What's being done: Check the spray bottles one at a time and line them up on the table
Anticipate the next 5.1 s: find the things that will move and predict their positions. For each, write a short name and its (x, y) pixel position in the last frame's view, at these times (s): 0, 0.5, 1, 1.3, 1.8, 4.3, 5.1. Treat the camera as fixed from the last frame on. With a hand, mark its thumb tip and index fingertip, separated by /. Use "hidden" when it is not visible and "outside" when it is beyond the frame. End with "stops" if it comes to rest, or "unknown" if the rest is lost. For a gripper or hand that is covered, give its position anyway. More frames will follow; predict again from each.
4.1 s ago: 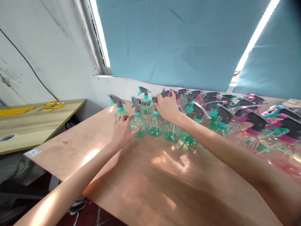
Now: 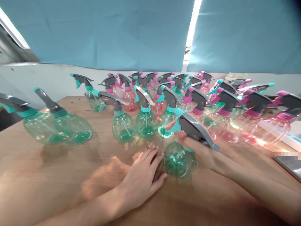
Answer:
right hand: (181, 140)/(185, 138) (180, 139)/(188, 145) (180, 139)/(177, 132) (179, 139)/(173, 129) (179, 140)/(172, 129) unknown

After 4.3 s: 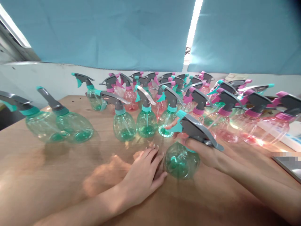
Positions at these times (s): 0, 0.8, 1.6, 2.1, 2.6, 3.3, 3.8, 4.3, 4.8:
green spray bottle with grey head: hidden (186, 150) (185, 150) (188, 153) (188, 155) stops
left hand: (166, 173)/(165, 156) (165, 173)/(164, 155) (164, 173)/(165, 155) (164, 173)/(165, 155) (161, 170)/(165, 156) stops

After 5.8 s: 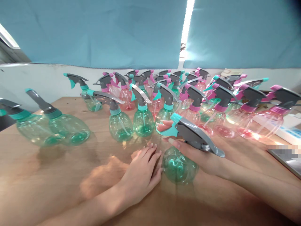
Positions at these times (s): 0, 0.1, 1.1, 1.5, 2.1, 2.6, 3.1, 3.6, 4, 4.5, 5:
green spray bottle with grey head: (183, 154) (183, 155) (184, 155) (184, 156) (179, 162) (175, 168) (89, 152) (91, 132) (95, 127) (91, 125) (92, 122)
left hand: (158, 168)/(163, 155) (159, 168)/(163, 154) (159, 168)/(164, 155) (159, 167)/(162, 155) (156, 172)/(160, 158) (109, 177)/(118, 165) (66, 134)/(48, 126) (74, 126)/(61, 121) (75, 125)/(60, 119) (60, 138)/(42, 126) (93, 160)/(92, 146)

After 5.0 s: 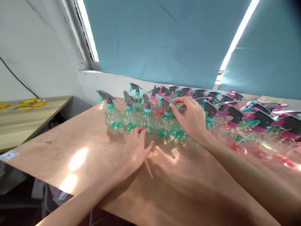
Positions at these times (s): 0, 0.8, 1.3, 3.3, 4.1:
green spray bottle with grey head: (166, 120) (175, 139) (208, 158) (231, 157) (233, 156)
left hand: (152, 140)/(150, 131) (177, 157)/(167, 132) (220, 181)/(207, 145) (203, 168)/(202, 152) (203, 167)/(202, 152)
right hand: (172, 107)/(171, 104) (179, 120)/(190, 128) (233, 151)/(219, 133) (227, 139)/(218, 132) (228, 140)/(219, 125)

